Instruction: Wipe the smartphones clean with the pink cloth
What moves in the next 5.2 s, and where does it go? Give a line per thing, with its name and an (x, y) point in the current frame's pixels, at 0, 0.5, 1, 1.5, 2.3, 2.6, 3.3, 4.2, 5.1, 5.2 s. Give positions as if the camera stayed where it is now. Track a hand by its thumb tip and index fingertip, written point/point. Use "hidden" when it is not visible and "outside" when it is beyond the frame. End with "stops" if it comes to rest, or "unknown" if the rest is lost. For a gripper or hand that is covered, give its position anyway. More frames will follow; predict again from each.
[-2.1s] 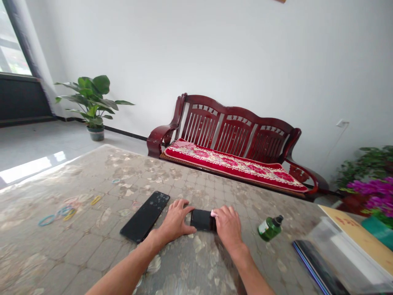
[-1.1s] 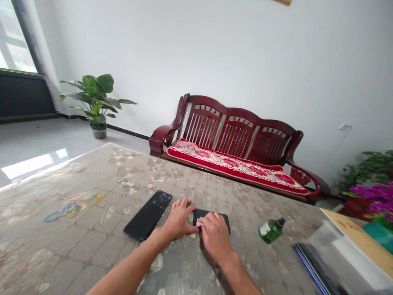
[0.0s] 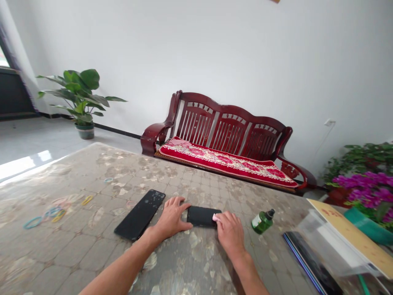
small pink cloth: (215, 217) (216, 217) (189, 217) (195, 221) (208, 225) (211, 217) (204, 211) (203, 214) (222, 217) (218, 219)
right hand: (220, 219)/(215, 219) (220, 220)/(215, 220) (194, 217)/(189, 220) (200, 220)/(194, 224) (212, 225)/(207, 228) (215, 218)/(210, 219) (207, 212)/(203, 211) (208, 216)/(204, 215) (226, 220)/(221, 218) (222, 221)/(216, 219)

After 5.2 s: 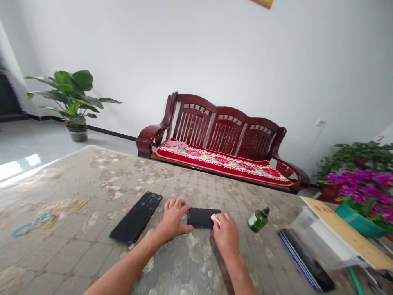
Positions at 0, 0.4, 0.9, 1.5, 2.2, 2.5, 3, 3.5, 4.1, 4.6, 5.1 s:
blue-backed smartphone: (204, 218) (204, 218) (203, 218) (202, 218) (202, 217) (203, 217) (202, 218) (203, 218) (209, 215) (197, 208) (204, 224)
small pink cloth: (215, 219) (219, 211) (213, 209) (209, 211) (203, 215) (213, 212) (214, 213) (221, 210) (226, 209) (229, 205) (215, 206)
left hand: (189, 228)/(190, 209) (188, 228)/(190, 208) (188, 228)/(190, 209) (187, 227)/(190, 209) (188, 226)/(190, 209) (188, 226)/(190, 209) (187, 226)/(190, 209) (186, 226)/(191, 208) (190, 220)/(196, 216) (189, 210)/(189, 212) (186, 245)/(197, 222)
right hand: (218, 221)/(212, 219) (223, 213)/(218, 211) (216, 210)/(212, 210) (212, 213)/(208, 212) (207, 217)/(202, 217) (216, 215)/(213, 214) (217, 217)/(213, 215) (221, 210)/(219, 210) (226, 204)/(223, 207) (232, 202)/(228, 202) (216, 205)/(213, 206)

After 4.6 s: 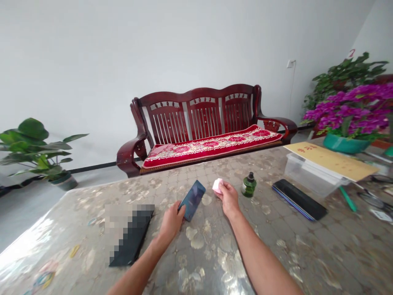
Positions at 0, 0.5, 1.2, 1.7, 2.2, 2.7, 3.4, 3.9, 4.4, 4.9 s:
blue-backed smartphone: (192, 201) (200, 213) stops
small pink cloth: (218, 185) (205, 193) (199, 198) (196, 196) (195, 196) (190, 196) (188, 201) stops
left hand: (183, 207)/(186, 207) (189, 238)/(194, 213) (193, 237)/(198, 223) (194, 233)/(200, 225) stops
right hand: (219, 182)/(218, 183) (205, 192)/(204, 193) (201, 198)/(198, 200) (199, 196)/(195, 199) (199, 196)/(195, 200) (195, 196)/(191, 200) (193, 200)/(188, 205) stops

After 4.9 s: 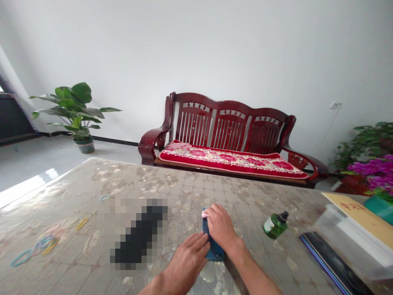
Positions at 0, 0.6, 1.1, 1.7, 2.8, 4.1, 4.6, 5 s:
small pink cloth: (204, 213) (204, 217) (206, 220) (212, 218) (210, 222) (202, 213) (200, 222) (206, 212)
right hand: (210, 214)/(204, 218) (210, 219)/(203, 221) (212, 220)/(205, 223) (217, 220)/(211, 222) (215, 224)/(209, 227) (206, 214)/(201, 218) (206, 221)/(201, 227) (210, 212)/(206, 217)

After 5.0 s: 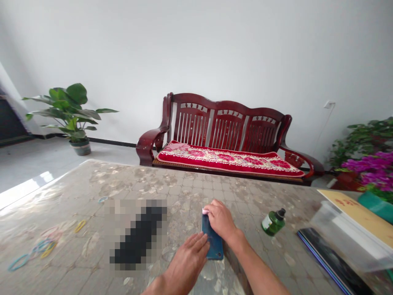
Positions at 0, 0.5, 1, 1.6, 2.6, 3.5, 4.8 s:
small pink cloth: (205, 211) (208, 211) (213, 210) (213, 222) (233, 215) (215, 220) (208, 219)
left hand: (204, 255)/(211, 248) (204, 255)/(212, 249) (204, 254)/(211, 249) (205, 254)/(212, 249) (195, 226)/(215, 214) (196, 257)/(205, 249) (202, 257)/(208, 254)
right hand: (209, 210)/(205, 216) (211, 212)/(207, 216) (218, 212)/(212, 214) (219, 224)/(211, 224) (234, 215)/(231, 210) (218, 223)/(213, 224) (212, 220)/(207, 223)

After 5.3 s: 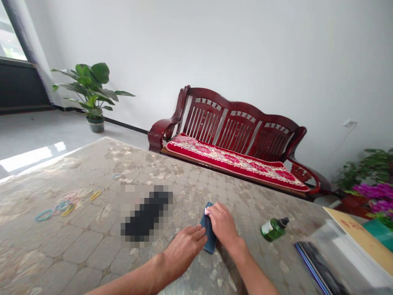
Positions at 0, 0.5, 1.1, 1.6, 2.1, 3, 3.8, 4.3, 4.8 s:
small pink cloth: (207, 211) (204, 207) (211, 201) (217, 213) (216, 211) (209, 205) (200, 217) (200, 220) (201, 213)
right hand: (212, 211)/(207, 215) (209, 208)/(203, 211) (214, 202)/(210, 205) (220, 213)/(215, 217) (220, 214)/(214, 216) (212, 207)/(208, 211) (204, 215)/(201, 220) (204, 218)/(200, 224) (205, 211)/(201, 216)

